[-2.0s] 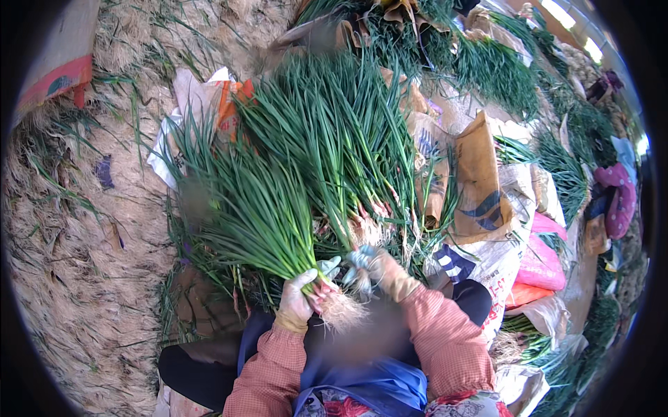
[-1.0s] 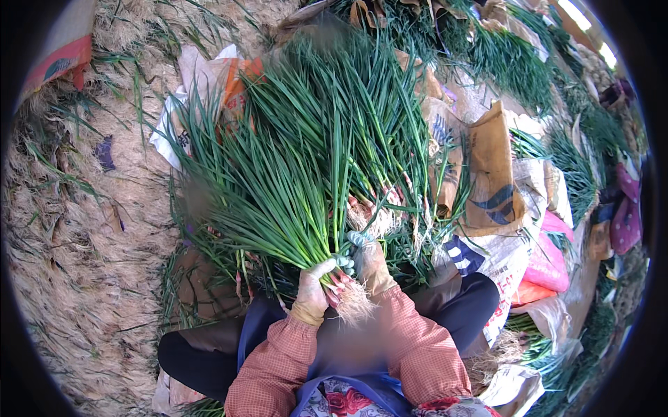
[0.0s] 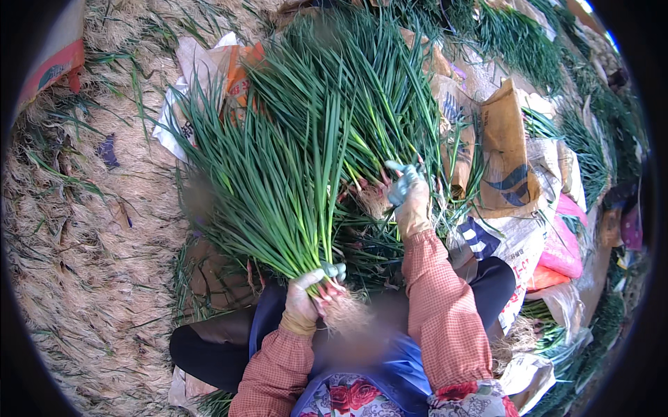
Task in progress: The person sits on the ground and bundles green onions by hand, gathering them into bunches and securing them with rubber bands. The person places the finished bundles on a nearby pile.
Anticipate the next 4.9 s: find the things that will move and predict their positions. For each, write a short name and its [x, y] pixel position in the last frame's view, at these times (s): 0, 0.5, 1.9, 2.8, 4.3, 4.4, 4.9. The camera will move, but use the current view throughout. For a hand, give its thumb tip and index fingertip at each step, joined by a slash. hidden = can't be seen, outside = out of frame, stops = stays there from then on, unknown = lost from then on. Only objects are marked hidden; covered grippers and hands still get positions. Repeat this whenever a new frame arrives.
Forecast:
bunch of green onions: [287, 214] [269, 200] [277, 212] [281, 207] [276, 218] [271, 213] [274, 210]
left hand: [317, 272]/[332, 269] [289, 264]/[308, 238] [293, 263]/[316, 255] [322, 257]/[336, 248] [308, 268]/[328, 254] [304, 264]/[322, 247] [300, 259]/[323, 254]
right hand: [399, 170]/[389, 173] [375, 194]/[388, 184] [327, 217]/[324, 220] [332, 214]/[335, 213] [339, 205]/[351, 193] [337, 207]/[346, 193] [320, 226]/[319, 220]

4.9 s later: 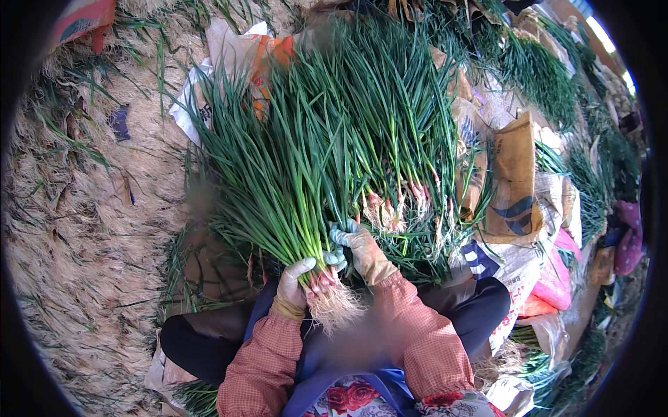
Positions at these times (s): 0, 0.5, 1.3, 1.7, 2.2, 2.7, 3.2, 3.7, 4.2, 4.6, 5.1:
bunch of green onions: [289, 206] [288, 209] [287, 204] [294, 208] [292, 211] [291, 217] [288, 213] [285, 210] [286, 213] [287, 218] [277, 218]
left hand: [310, 260]/[332, 258] [309, 264]/[334, 248] [314, 253]/[333, 250] [315, 264]/[336, 268] [317, 267]/[330, 268] [320, 268]/[334, 270] [309, 268]/[333, 258] [307, 261]/[327, 258] [308, 268]/[324, 267] [307, 272]/[325, 270] [289, 277]/[317, 262]
right hand: [333, 229]/[332, 224] [354, 190]/[369, 184] [356, 212]/[364, 202] [333, 228]/[331, 228] [346, 218]/[332, 218] [330, 237]/[339, 227] [336, 206]/[350, 196] [346, 217]/[342, 219] [321, 241]/[324, 236] [358, 206]/[360, 217] [337, 227]/[335, 232]

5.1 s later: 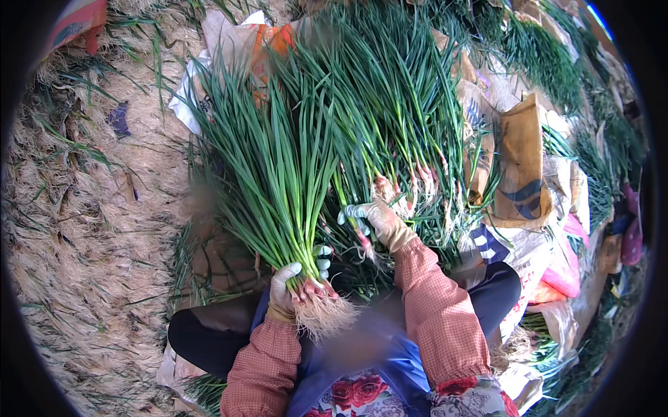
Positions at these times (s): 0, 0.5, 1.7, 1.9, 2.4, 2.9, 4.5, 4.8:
bunch of green onions: [282, 206] [290, 208] [293, 203] [294, 207] [292, 210] [231, 195] [258, 197] [221, 199]
left hand: [295, 266]/[324, 250] [304, 258]/[326, 253] [311, 258]/[331, 251] [315, 262]/[333, 257] [316, 266]/[334, 257] [266, 270]/[290, 249] [290, 270]/[308, 256] [273, 270]/[287, 244]
right hand: [343, 214]/[342, 218] [334, 235]/[337, 227] [352, 227]/[340, 224] [348, 208]/[348, 224] [394, 168]/[384, 167] [376, 192]/[381, 188] [376, 172]/[366, 169] [368, 190]/[377, 184]

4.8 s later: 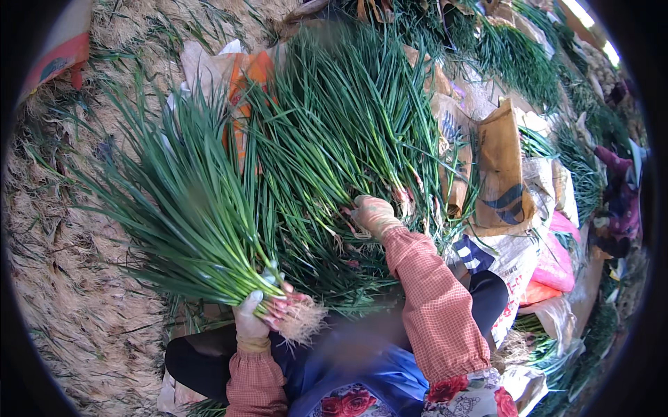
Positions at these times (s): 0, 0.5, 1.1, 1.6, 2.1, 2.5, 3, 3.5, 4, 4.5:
bunch of green onions: [207, 231] [242, 225] [263, 226] [261, 230] [259, 219] [259, 226] [258, 228] [218, 231] [258, 237] [254, 236]
left hand: [260, 296]/[273, 271] [279, 276]/[300, 257] [300, 279]/[316, 269] [296, 285]/[308, 268] [296, 258]/[318, 247] [293, 267]/[309, 262] [287, 280]/[307, 276] [264, 278]/[274, 260] [294, 289]/[305, 280] [279, 284]/[300, 284]
right hand: [350, 213]/[359, 205] [342, 247]/[342, 243] [305, 247]/[315, 237] [363, 179]/[353, 178] [339, 267]/[336, 253] [301, 232]/[301, 232] [316, 235]/[305, 239] [334, 215]/[343, 205] [295, 233]/[294, 227] [308, 242]/[298, 244]

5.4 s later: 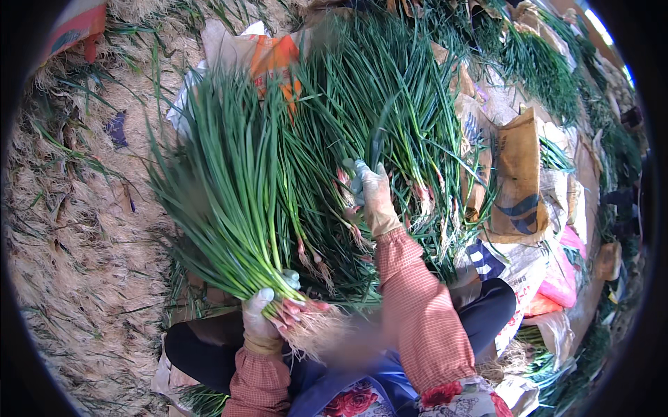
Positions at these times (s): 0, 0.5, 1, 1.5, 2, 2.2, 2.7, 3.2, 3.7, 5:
bunch of green onions: [236, 227] [263, 213] [264, 216] [262, 214] [257, 202] [264, 202] [265, 207] [276, 211] [274, 223] [264, 217]
left hand: [263, 291]/[282, 273] [306, 267]/[317, 256] [294, 270]/[315, 265] [281, 278]/[309, 262] [273, 263]/[305, 242] [277, 260]/[316, 244] [286, 265]/[318, 258] [299, 268]/[323, 269] [290, 292]/[321, 289] [276, 277]/[302, 269]
right hand: [357, 165]/[356, 162] [319, 219]/[323, 215] [339, 215]/[319, 213] [379, 270]/[366, 251] [356, 166]/[353, 168] [371, 206]/[370, 204] [360, 230]/[352, 225] [333, 229]/[324, 236] [322, 235]/[320, 237] [344, 264]/[347, 258]

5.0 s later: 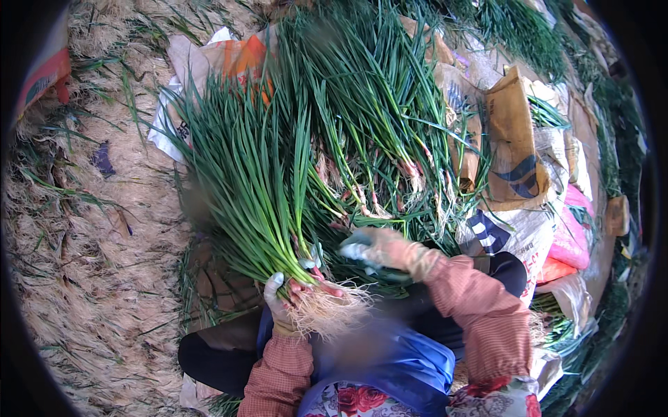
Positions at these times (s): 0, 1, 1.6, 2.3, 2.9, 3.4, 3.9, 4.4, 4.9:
bunch of green onions: [257, 217] [279, 204] [267, 215] [269, 211] [267, 201] [275, 208] [281, 207] stops
left hand: [277, 276]/[302, 264] [312, 252]/[337, 240] [295, 273]/[320, 257] [292, 273]/[315, 264] [290, 264]/[320, 250] [297, 254]/[336, 244] [307, 263]/[333, 255] [306, 259]/[333, 253] [304, 265]/[330, 270]
right hand: [342, 254]/[348, 247] [361, 256]/[359, 251] [344, 214]/[350, 211] [310, 244]/[312, 248] [406, 177]/[415, 168] [355, 243]/[362, 238] [340, 212]/[344, 210] [351, 224]/[351, 227] [339, 228]/[336, 227]

